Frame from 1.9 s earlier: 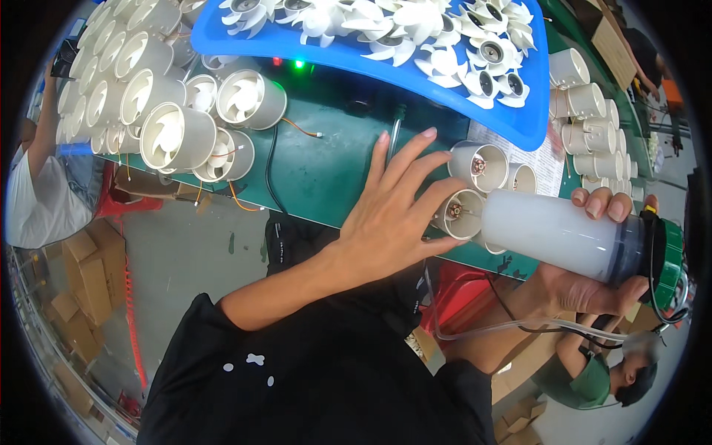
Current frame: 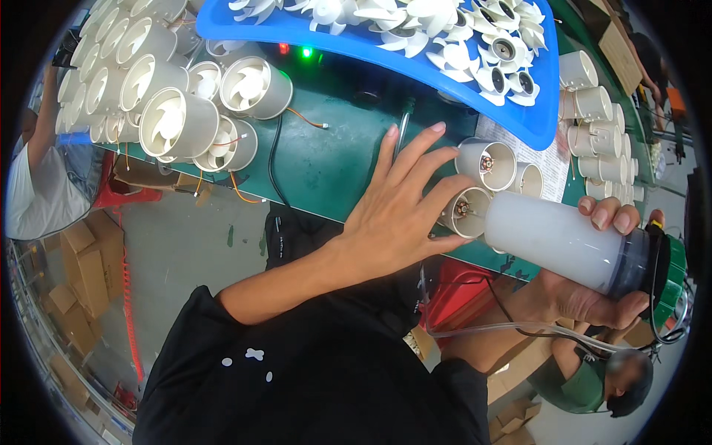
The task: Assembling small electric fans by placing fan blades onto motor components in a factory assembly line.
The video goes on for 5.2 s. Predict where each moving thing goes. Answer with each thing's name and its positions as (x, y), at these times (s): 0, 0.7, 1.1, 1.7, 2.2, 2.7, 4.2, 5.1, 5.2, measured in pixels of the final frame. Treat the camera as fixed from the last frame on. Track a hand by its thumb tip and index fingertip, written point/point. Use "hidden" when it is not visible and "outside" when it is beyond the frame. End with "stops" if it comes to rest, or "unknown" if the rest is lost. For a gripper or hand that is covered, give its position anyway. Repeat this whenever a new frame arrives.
translucent dispenser syringe with green cap: (581, 247) (605, 242) (600, 222) (597, 216) (596, 212) (602, 267) (587, 274) (617, 239) (616, 238)
right hand: (638, 341)/(651, 204) (651, 316)/(655, 229) (646, 292)/(647, 210) (646, 284)/(651, 204) (648, 283)/(652, 197) (634, 360)/(660, 270) (627, 349)/(644, 257) (650, 277)/(639, 207) (651, 271)/(644, 206)

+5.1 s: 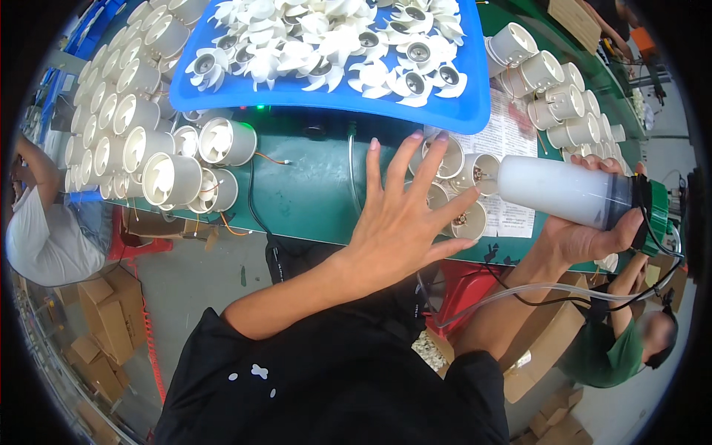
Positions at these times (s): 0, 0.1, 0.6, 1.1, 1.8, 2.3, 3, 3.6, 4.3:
translucent dispenser syringe with green cap: (578, 195) (578, 194) (577, 190) (578, 193) (553, 206) (545, 218) stops
white cylindrical fan motor housing: (432, 200) (432, 200) (432, 200) (432, 200) (407, 211) (377, 203) (381, 190) (383, 190) (391, 188)
white plastic fan blade: hidden hidden hidden hidden hidden hidden hidden (441, 107) (395, 185)
left hand: (458, 243)/(475, 194) (459, 241)/(475, 193) (460, 240)/(475, 191) (461, 240)/(474, 192) (403, 229)/(405, 183) (396, 226)/(371, 168) (400, 213)/(371, 157) (398, 212)/(376, 152) (402, 214)/(388, 154)
right hand: (641, 225)/(613, 158) (640, 219)/(618, 155) (638, 214)/(629, 152) (636, 220)/(617, 153) (536, 202)/(565, 187) (554, 160)/(575, 151) (426, 41)/(422, 34) (458, 139)/(462, 123) (415, 174)/(419, 167)

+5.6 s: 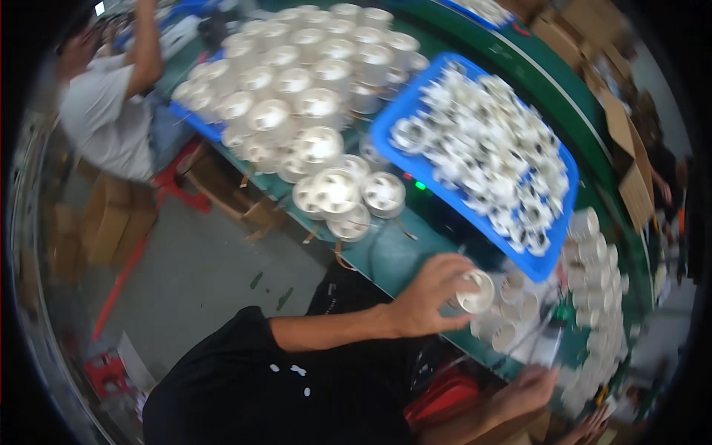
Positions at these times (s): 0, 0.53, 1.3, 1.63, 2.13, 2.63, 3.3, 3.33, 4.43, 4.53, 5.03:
white cylindrical fan motor housing: (473, 291) (457, 300) (169, 53) (210, 42) (213, 55) hidden hidden hidden hidden hidden hidden
white cylindrical fan motor housing: (501, 336) (501, 336) (501, 336) (501, 336) (501, 336) (501, 336) (490, 332) (488, 330) (458, 316) (461, 320) (464, 302)
white plastic fan blade: (475, 291) (462, 297) (165, 47) (209, 38) (214, 51) hidden hidden hidden hidden hidden hidden
left hand: (465, 313)/(478, 281) (455, 320)/(464, 272) (179, 58)/(171, 40) (217, 45)/(196, 39) (206, 40)/(198, 37) (374, 268)/(370, 276) (439, 320)/(463, 291) (440, 322)/(464, 290) (449, 332)/(473, 294) (451, 335)/(474, 298) (455, 320)/(472, 282)
right hand: (553, 368)/(523, 381) (462, 321)/(450, 324) (449, 303)/(443, 314) (451, 304)/(440, 318) (443, 307)/(434, 320) (429, 317)/(424, 328) (468, 330)/(512, 319) (463, 329)/(508, 317) (494, 308)/(523, 286) (493, 308)/(522, 287) (564, 227)/(570, 217)

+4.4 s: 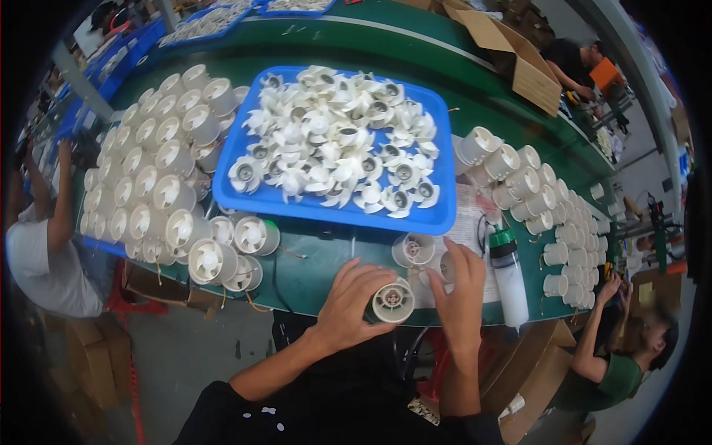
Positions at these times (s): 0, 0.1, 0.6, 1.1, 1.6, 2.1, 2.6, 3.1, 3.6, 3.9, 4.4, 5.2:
white cylindrical fan motor housing: (390, 303) (394, 304) (393, 286) (397, 289) (393, 288) (389, 299) (398, 297) (409, 285) (407, 270) (403, 270) (389, 293) (76, 178)
white plastic fan blade: hidden hidden hidden (413, 120) (443, 239) (391, 297) (399, 296) (413, 283) (410, 267) (408, 267) (391, 289) (71, 177)
left hand: (395, 319)/(394, 276) (398, 321)/(395, 279) (396, 304)/(390, 264) (406, 309)/(395, 261) (400, 307)/(391, 263) (390, 316)/(392, 274) (400, 315)/(399, 273) (421, 309)/(412, 290) (420, 289)/(405, 260) (415, 286)/(395, 250) (401, 308)/(382, 273) (79, 168)/(71, 173)
right hand: (429, 275)/(445, 241) (429, 275)/(444, 242) (445, 168)/(449, 153) (416, 117)/(427, 117) (448, 261)/(451, 254) (407, 294)/(415, 287) (444, 319)/(447, 338) (436, 301)/(440, 306) (428, 285)/(432, 288) (428, 271)/(427, 270) (442, 278)/(436, 299) (407, 280)/(404, 296)

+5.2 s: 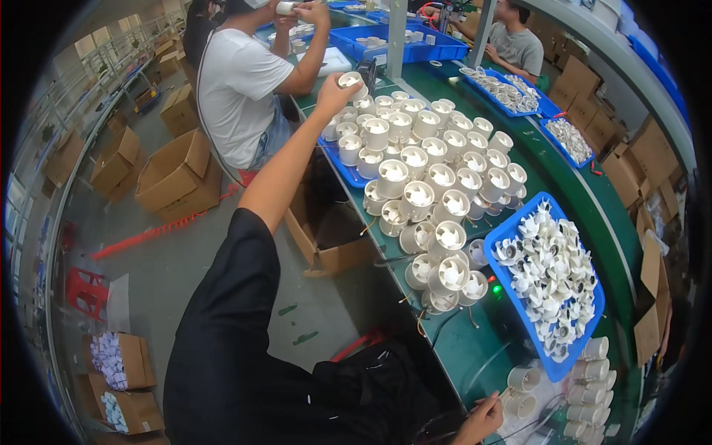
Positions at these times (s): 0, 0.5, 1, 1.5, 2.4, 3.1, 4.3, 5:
white cylindrical fan motor housing: (352, 86) (373, 94) (377, 104) hidden hidden hidden hidden hidden
white cylindrical fan motor housing: (525, 378) (525, 378) (525, 378) (525, 378) (525, 378) (525, 378) (501, 378) (501, 379)
white plastic fan blade: (349, 80) (373, 88) (378, 99) hidden hidden hidden hidden hidden
left hand: (365, 85)/(349, 77) (383, 95)/(366, 83) (387, 108)/(376, 95) (394, 93)/(393, 105) (480, 347)/(460, 361) (488, 360)/(475, 369) (484, 391)/(509, 363) (485, 391)/(510, 365)
right hand: (496, 394)/(478, 402) (493, 395)/(478, 405) (493, 393)/(482, 399) (491, 396)/(475, 405) (490, 429)/(484, 434) outside (568, 364)/(577, 352) (556, 345)/(557, 341)

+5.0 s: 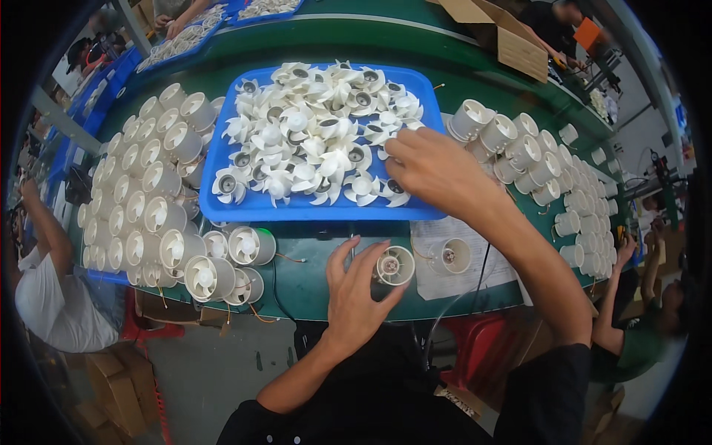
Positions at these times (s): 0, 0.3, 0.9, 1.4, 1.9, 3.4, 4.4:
white cylindrical fan motor housing: (393, 267) (393, 268) (393, 283) (402, 282) (387, 288) (324, 265) (324, 265)
white cylindrical fan motor housing: (454, 256) (454, 256) (454, 256) (454, 256) (454, 256) (405, 258) (420, 268)
white plastic fan blade: (394, 156) (410, 156) (396, 284) (402, 281) (389, 287) (323, 265) (323, 265)
white plastic fan blade: hidden hidden (411, 150) (411, 150) (411, 150) (413, 144) (418, 270)
left hand: (400, 284)/(386, 245) (401, 284)/(386, 245) (396, 296)/(393, 255) (401, 299)/(401, 258) (397, 304)/(383, 260) (410, 281)/(388, 235) (415, 292)/(403, 247)
right hand: (409, 174)/(406, 169) (428, 194)/(429, 192) (412, 283)/(414, 283) (418, 291)/(423, 287) (442, 292)/(448, 305) (427, 132)/(416, 119) (432, 265)/(437, 265)

